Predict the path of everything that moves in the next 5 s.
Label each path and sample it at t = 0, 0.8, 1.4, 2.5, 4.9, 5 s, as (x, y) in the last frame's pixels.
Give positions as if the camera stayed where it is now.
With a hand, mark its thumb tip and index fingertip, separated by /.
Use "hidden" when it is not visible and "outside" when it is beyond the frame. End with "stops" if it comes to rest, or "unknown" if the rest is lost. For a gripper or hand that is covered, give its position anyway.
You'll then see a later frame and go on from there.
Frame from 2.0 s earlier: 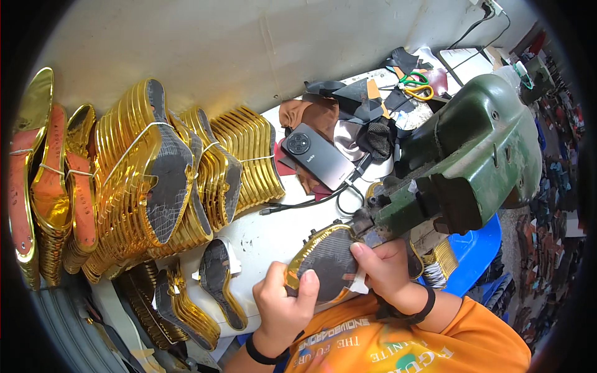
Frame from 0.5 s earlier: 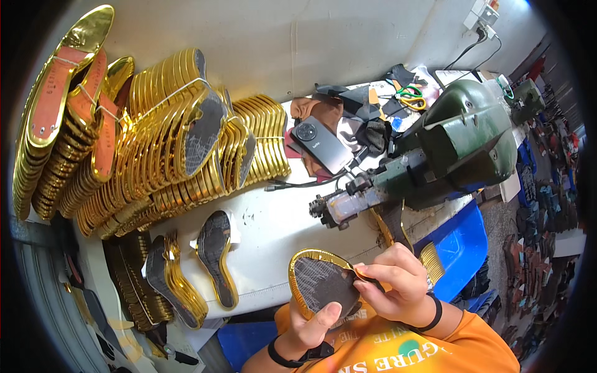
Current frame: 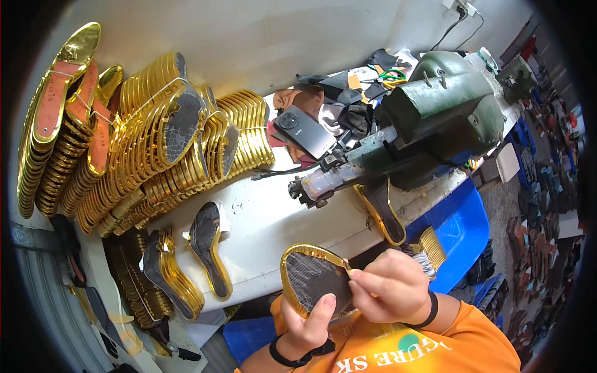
gold-edged dark insole: (317, 281) (331, 280) (338, 271) (343, 268) (385, 205) (385, 205)
gold-edged dark insole: (206, 246) (206, 246) (206, 246) (206, 246) (343, 255) (340, 256)
left hand: (329, 299)/(326, 262) (354, 291)/(343, 273) (353, 284)/(343, 257) (350, 281)/(313, 231) (303, 272)/(309, 263) (300, 268)/(306, 264)
right hand: (356, 280)/(357, 273) (360, 269)/(363, 283) (361, 259)/(362, 276) (342, 291)/(353, 272) (363, 258)/(362, 255) (364, 259)/(359, 255)

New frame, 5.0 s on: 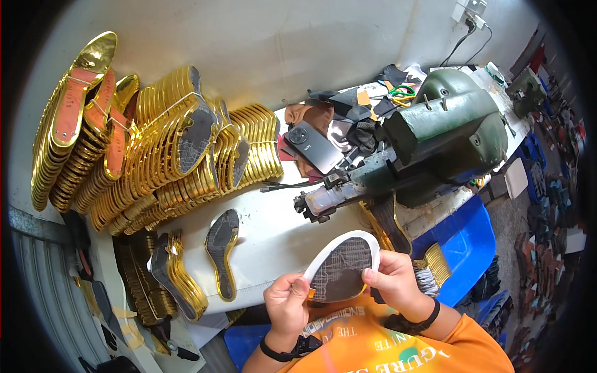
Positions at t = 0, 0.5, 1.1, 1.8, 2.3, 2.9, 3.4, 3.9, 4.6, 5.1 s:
gold-edged dark insole: (341, 269) (355, 284) (354, 282) (312, 280) (315, 283) (284, 283) (303, 280) (296, 255) (312, 202) (318, 202)
left hand: (301, 279)/(307, 276) (336, 292)/(332, 265) (337, 279)/(328, 261) (325, 295)/(322, 268) (324, 309)/(325, 264) (326, 290)/(294, 265) (316, 287)/(318, 261) (308, 261)/(310, 246) (323, 218)/(335, 174) (327, 214)/(332, 171)
right hand: (362, 274)/(358, 270) (380, 262)/(368, 256) (370, 277)/(361, 264) (353, 294)/(351, 292) (356, 293)/(353, 295) (342, 295)/(338, 275) (342, 282)/(345, 287) (327, 286)/(327, 287) (344, 240)/(331, 231) (346, 258)/(338, 254)

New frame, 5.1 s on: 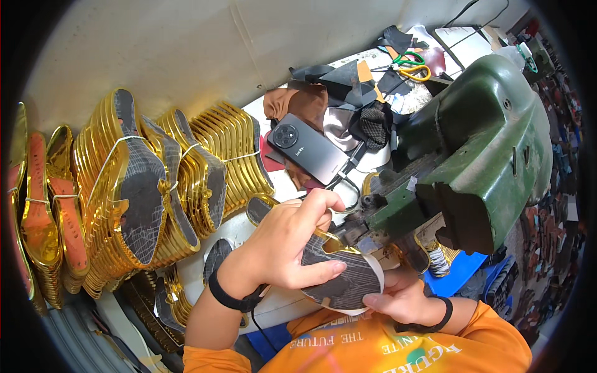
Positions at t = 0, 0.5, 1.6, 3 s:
gold-edged dark insole: (325, 261) (311, 256) (312, 269) (327, 334)
left hand: (337, 270)/(339, 209) (322, 250)/(311, 212) (301, 274)/(287, 284) (336, 349)/(338, 316)
right hand: (361, 299)/(352, 292) (349, 292)/(340, 287) (345, 250)/(351, 280) (372, 328)/(371, 327)

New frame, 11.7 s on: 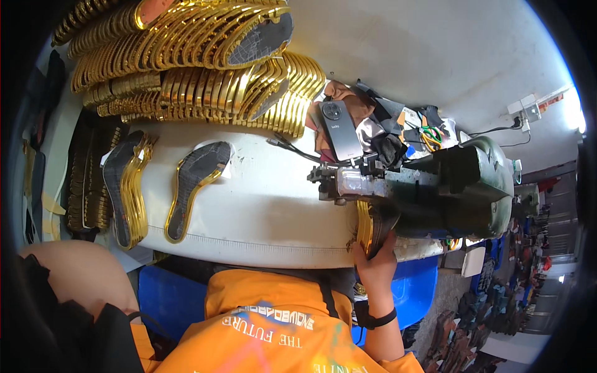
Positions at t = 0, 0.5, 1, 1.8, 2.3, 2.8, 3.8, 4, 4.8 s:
gold-edged dark insole: (191, 184) (191, 184) (191, 184) (249, 229) (306, 255) (315, 273) (317, 288) (316, 289) (326, 251)
right hand: (356, 248)/(390, 230) (360, 248)/(391, 231) (357, 246)/(390, 231) (333, 267)/(354, 231) (342, 263)/(321, 265) (353, 278)/(329, 281) (356, 263)/(341, 265) (352, 263)/(339, 269) (360, 252)/(348, 261)

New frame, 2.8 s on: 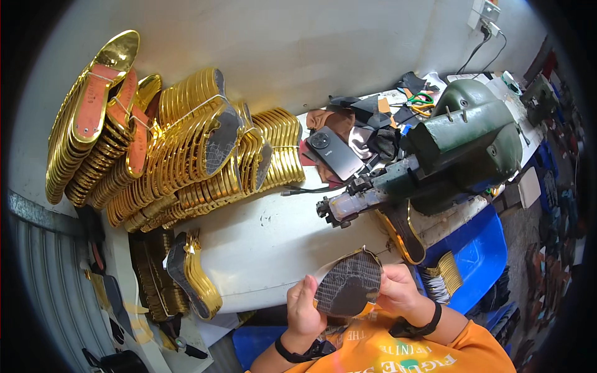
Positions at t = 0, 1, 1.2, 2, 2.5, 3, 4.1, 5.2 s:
gold-edged dark insole: (348, 285) (353, 297) (355, 298) (353, 264) (342, 263) (333, 253) (341, 268) (335, 274)
left hand: (305, 275)/(326, 277) (341, 304)/(342, 294) (331, 301)/(335, 294) (356, 299)/(359, 279) (354, 298)/(343, 241) (350, 288)/(348, 260) (357, 304)/(355, 276) (348, 302)/(348, 274)
right hand: (384, 278)/(365, 287) (380, 266)/(370, 271) (378, 266)/(371, 274) (383, 253)/(377, 264) (385, 261)/(373, 270) (372, 265)/(374, 248) (346, 303)/(371, 295) (371, 275)/(371, 263)

